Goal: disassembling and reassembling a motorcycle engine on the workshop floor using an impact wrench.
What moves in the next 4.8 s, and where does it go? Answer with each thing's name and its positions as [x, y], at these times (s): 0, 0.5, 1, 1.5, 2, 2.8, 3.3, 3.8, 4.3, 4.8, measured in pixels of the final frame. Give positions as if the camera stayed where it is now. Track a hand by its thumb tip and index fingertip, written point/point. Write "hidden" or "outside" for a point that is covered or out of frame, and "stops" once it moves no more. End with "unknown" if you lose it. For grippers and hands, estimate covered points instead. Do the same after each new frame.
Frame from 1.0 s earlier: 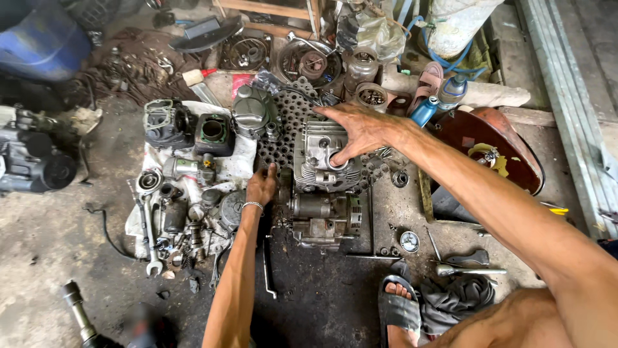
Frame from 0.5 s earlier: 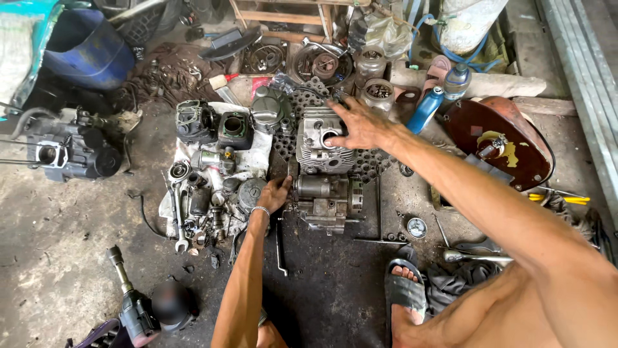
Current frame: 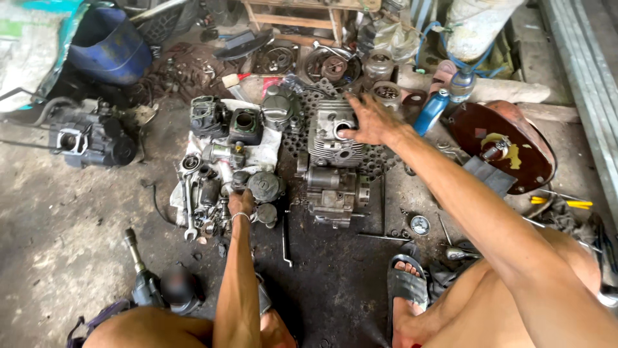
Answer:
round grey engine side cover: [266, 191] [266, 191] [266, 191] [266, 191] [266, 191] [266, 191] [266, 191] [266, 191] [265, 186] [247, 182]
left hand: [248, 190]/[246, 195] [306, 223]/[305, 228] [334, 253]/[323, 257] [326, 255]/[316, 263] [338, 259]/[328, 262] [348, 250]/[339, 260] [341, 253]/[335, 262] [265, 194]/[255, 194] [275, 203]/[260, 166] [257, 197]/[230, 162]
right hand: [337, 137]/[344, 94] [326, 131]/[339, 102] [315, 130]/[333, 84] [310, 133]/[320, 98] [307, 139]/[312, 100] [296, 129]/[306, 87] [294, 131]/[305, 93] [305, 129]/[312, 93] [315, 123]/[322, 86] [340, 91]/[351, 66]

